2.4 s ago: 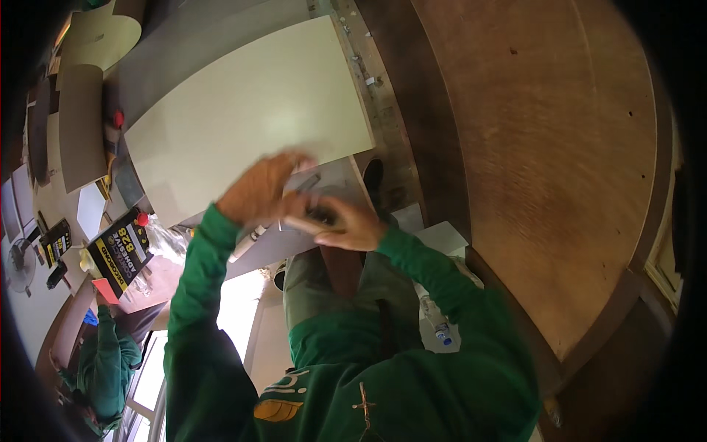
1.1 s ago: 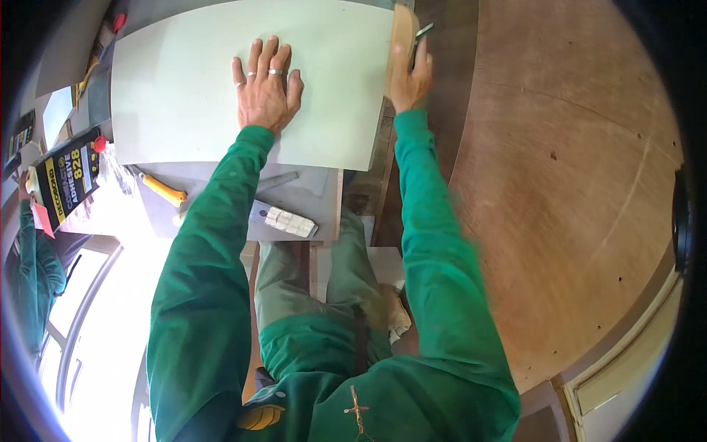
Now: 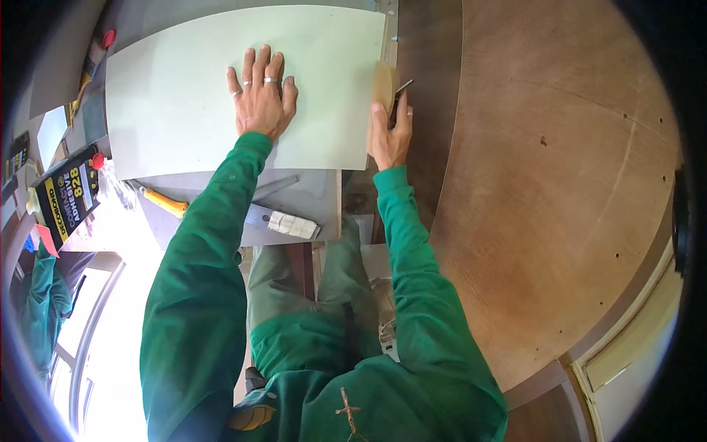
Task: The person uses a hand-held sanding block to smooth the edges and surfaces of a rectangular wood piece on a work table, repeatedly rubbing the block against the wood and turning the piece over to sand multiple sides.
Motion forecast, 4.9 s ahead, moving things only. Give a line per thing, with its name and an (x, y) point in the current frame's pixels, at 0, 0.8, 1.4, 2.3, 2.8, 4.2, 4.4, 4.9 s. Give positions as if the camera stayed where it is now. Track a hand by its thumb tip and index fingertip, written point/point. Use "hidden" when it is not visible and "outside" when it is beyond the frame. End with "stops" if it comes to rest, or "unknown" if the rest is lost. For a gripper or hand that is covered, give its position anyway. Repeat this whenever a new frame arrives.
wooden hand plane: (386, 102) (407, 28) (392, 58) (397, 40) (393, 35) (398, 27) (384, 93) (381, 119)
right hand: (375, 97)/(405, 80) (389, 30)/(419, 22) (378, 57)/(413, 46) (382, 53)/(416, 43) (386, 40)/(416, 32) (387, 35)/(418, 28) (373, 82)/(404, 68) (368, 118)/(399, 102)

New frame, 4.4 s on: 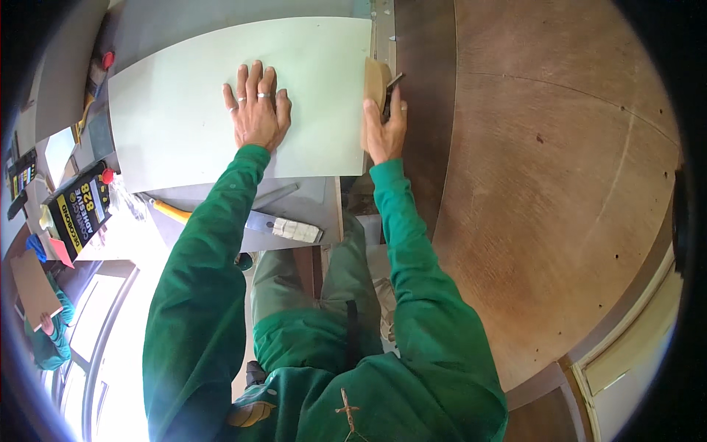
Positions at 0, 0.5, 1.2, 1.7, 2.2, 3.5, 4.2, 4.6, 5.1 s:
wooden hand plane: (378, 97) (376, 124) (375, 146) (372, 156) (372, 112) (399, 207) (393, 94) (385, 23) (386, 12)
left hand: (281, 93)/(270, 68) (281, 95)/(270, 69) (283, 92)/(273, 67) (283, 91)/(273, 67) (282, 91)/(270, 65) (341, 139)/(359, 137) (323, 37)/(327, 19) stops
right hand: (365, 88)/(397, 71) (362, 123)/(394, 105) (364, 148)/(397, 131) (358, 156)/(392, 136) (363, 117)/(395, 97) (395, 210)/(414, 196) (392, 91)/(413, 77) (374, 31)/(404, 20) (372, 24)/(405, 14)

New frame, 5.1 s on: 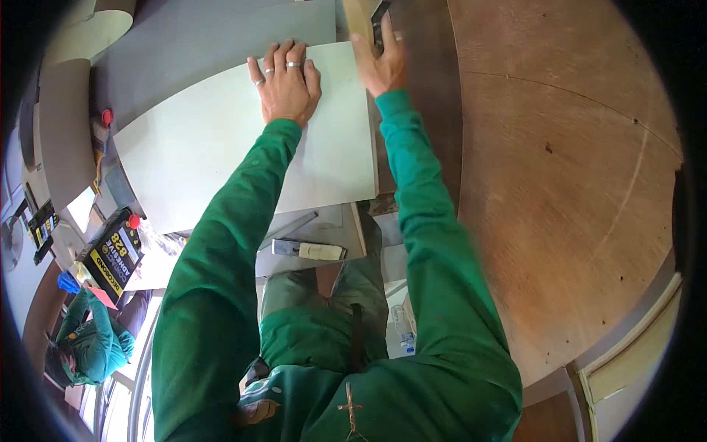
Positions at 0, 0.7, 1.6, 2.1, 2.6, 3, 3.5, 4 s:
wooden hand plane: (365, 27) (370, 133) (360, 30) (356, 45) (358, 53) (366, 43) (368, 148) (369, 165)
left hand: (310, 64)/(302, 46) (300, 68)/(293, 50) (304, 67)/(296, 48) (302, 66)/(294, 49) (303, 67)/(294, 49) (306, 64)/(297, 45) (299, 63)/(289, 45) (296, 62)/(286, 45)
right hand: (353, 44)/(386, 22) (356, 136)/(387, 108) (348, 51)/(382, 29) (348, 64)/(382, 43) (347, 71)/(381, 46) (351, 70)/(385, 45) (360, 158)/(388, 130) (358, 173)/(387, 145)

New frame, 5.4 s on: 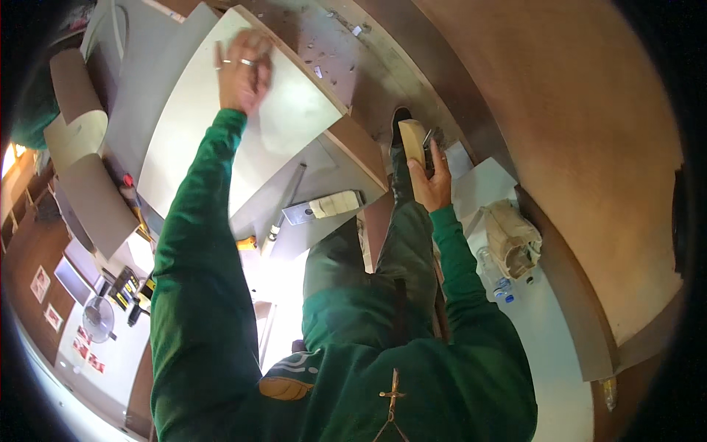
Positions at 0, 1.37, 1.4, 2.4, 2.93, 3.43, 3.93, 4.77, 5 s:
wooden hand plane: (416, 151) (393, 163) (393, 162) (421, 146) (383, 203) (400, 128) (321, 82) (307, 66) (309, 75)
left hand: (263, 60)/(268, 40) (372, 115)/(410, 134) (370, 115)/(410, 133) (423, 151)/(405, 130) (388, 174)/(393, 180) (251, 58)/(275, 41) (212, 35)/(211, 33) stops
right hand: (410, 163)/(432, 138) (449, 173)/(450, 166) (454, 173)/(454, 165) (419, 186)/(428, 150) (409, 211)/(401, 175) (402, 159)/(426, 125) (320, 111)/(341, 81) (305, 96)/(318, 54) (310, 104)/(319, 59)

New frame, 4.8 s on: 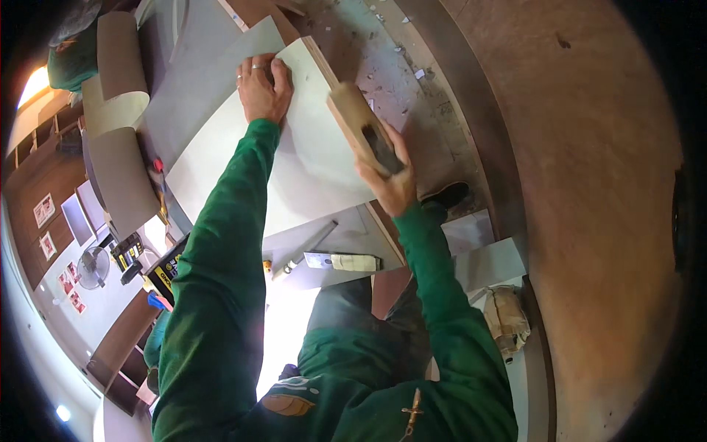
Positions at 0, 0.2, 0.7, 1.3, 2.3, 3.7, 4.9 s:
wooden hand plane: (366, 130) (365, 142) (374, 150) (375, 142) (310, 3) (369, 139) (328, 64)
right hand: (356, 164)/(379, 117) (359, 175)/(380, 127) (363, 176)/(381, 131) (365, 165)/(384, 123) (303, 18)/outside (358, 168)/(380, 125) (326, 98)/(348, 58)

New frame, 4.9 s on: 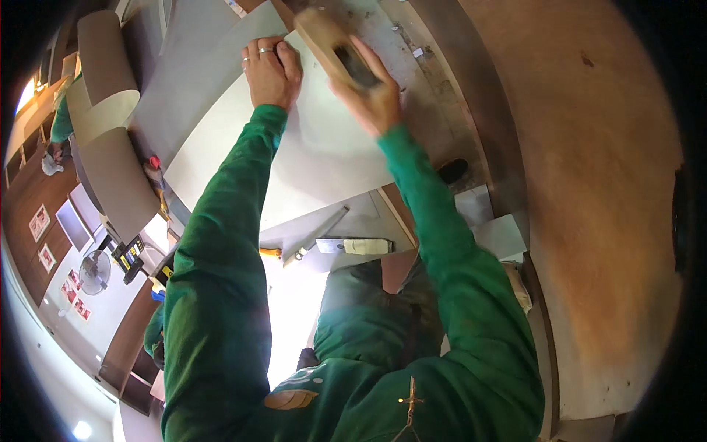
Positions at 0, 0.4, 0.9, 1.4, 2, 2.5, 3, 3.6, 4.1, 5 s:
wooden hand plane: (337, 53) (380, 131) (376, 132) (383, 35) (363, 101) (366, 111) (366, 103) (383, 5) (420, 159) (391, 145)
left hand: (284, 46)/(282, 42) (281, 48)/(279, 44) (280, 49)/(279, 44) (294, 52)/(300, 40) (285, 46)/(285, 32) (282, 52)/(283, 38) (283, 52)/(283, 38) (290, 54)/(298, 36) (329, 86)/(351, 84) (276, 55)/(265, 42)
right hand: (336, 88)/(357, 46) (369, 154)/(387, 111) (368, 151)/(386, 107) (371, 61)/(393, 28) (357, 132)/(378, 87) (359, 140)/(377, 96) (361, 128)/(377, 84) (362, 30)/outside (414, 185)/(433, 147) (388, 181)/(404, 140)

